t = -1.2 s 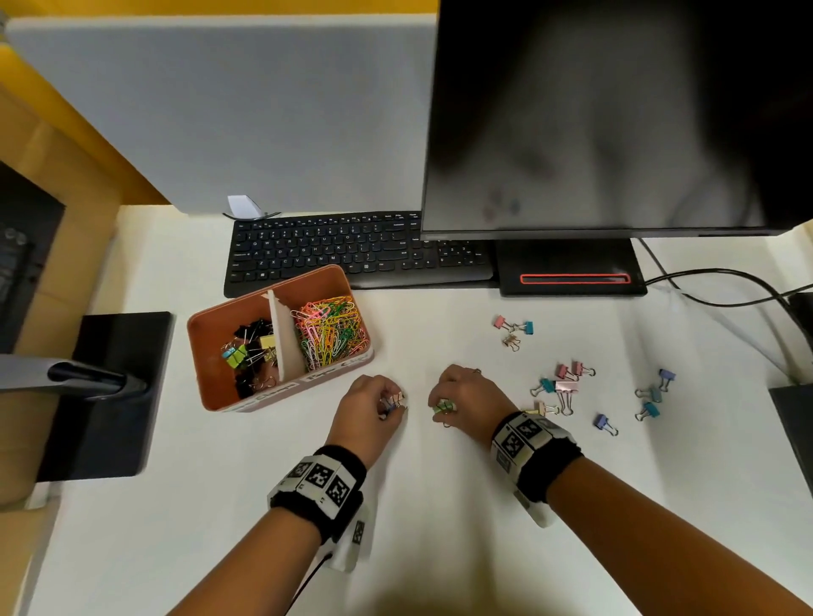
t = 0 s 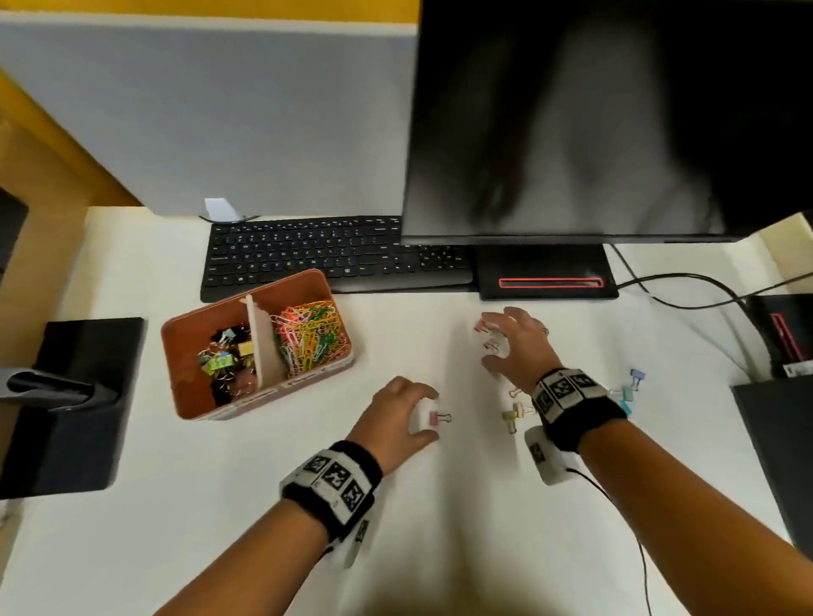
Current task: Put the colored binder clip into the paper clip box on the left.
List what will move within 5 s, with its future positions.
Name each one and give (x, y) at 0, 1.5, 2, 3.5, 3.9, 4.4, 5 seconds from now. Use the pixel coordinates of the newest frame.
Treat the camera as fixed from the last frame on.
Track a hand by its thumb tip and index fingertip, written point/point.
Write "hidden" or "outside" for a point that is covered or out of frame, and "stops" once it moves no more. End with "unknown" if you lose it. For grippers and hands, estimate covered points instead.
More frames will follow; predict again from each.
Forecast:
small pink binder clip: (436, 418) (395, 401) hidden hidden hidden hidden hidden
bunch of pink, teal and yellow binder clips: (489, 337) (445, 393) (203, 352) hidden hidden hidden hidden
yellow-green binder clip: (509, 419) (509, 419) (509, 419) (495, 409) (484, 411) hidden hidden
pale yellow binder clip: (520, 409) (520, 409) (520, 409) (510, 409) (499, 409) (355, 401) hidden
large pink binder clip: (542, 390) (542, 390) (542, 390) (543, 388) (540, 395) (438, 396) hidden
left hand: (438, 434)/(440, 397) (407, 406)/(410, 408) (183, 348)/(202, 355) (509, 421)/(511, 406) (497, 423)/(498, 415) (356, 407)/(349, 407) (261, 363)/(269, 354)
right hand: (485, 362)/(482, 327) (430, 403)/(423, 383) (196, 379)/(197, 331) (543, 412)/(533, 380) (533, 417)/(526, 387) (423, 410)/(423, 391) (310, 373)/(310, 355)

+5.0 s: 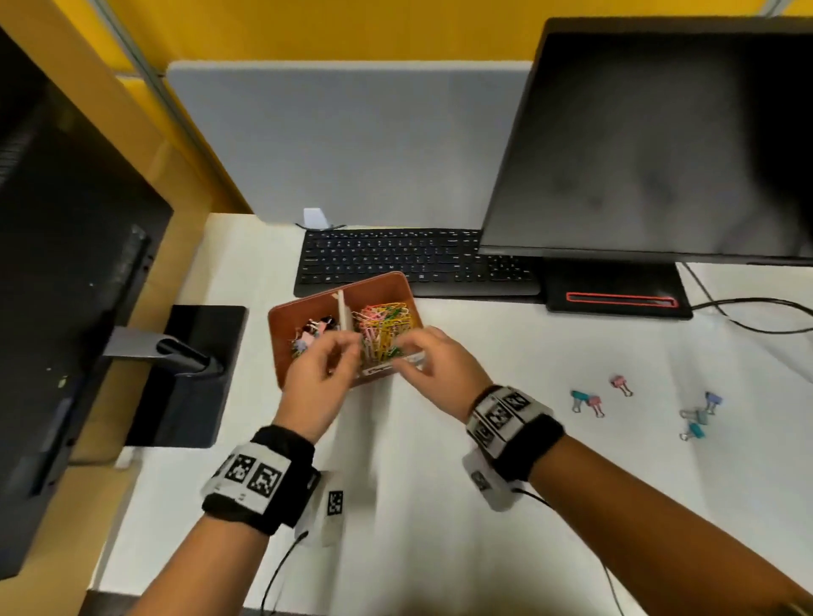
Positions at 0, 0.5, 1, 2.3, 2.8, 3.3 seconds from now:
pair of teal and pink binder clips: (587, 400) (587, 400) (604, 409) hidden hidden hidden
pink binder clip: (620, 384) (620, 384) (620, 384) (610, 379) (589, 391) (405, 344)
bunch of blue and teal binder clips: (701, 417) (701, 417) (689, 420) (673, 406) (643, 416) (473, 345)
left hand: (356, 345)/(363, 338) (581, 417)/(583, 379) (595, 407)/(605, 408) (602, 380)/(608, 384) (583, 391)/(591, 396) (414, 351)/(419, 338)
right hand: (394, 360)/(394, 345) (690, 450)/(729, 390) (679, 433)/(674, 411) (673, 423)/(669, 406) (638, 425)/(630, 413) (458, 358)/(456, 347)

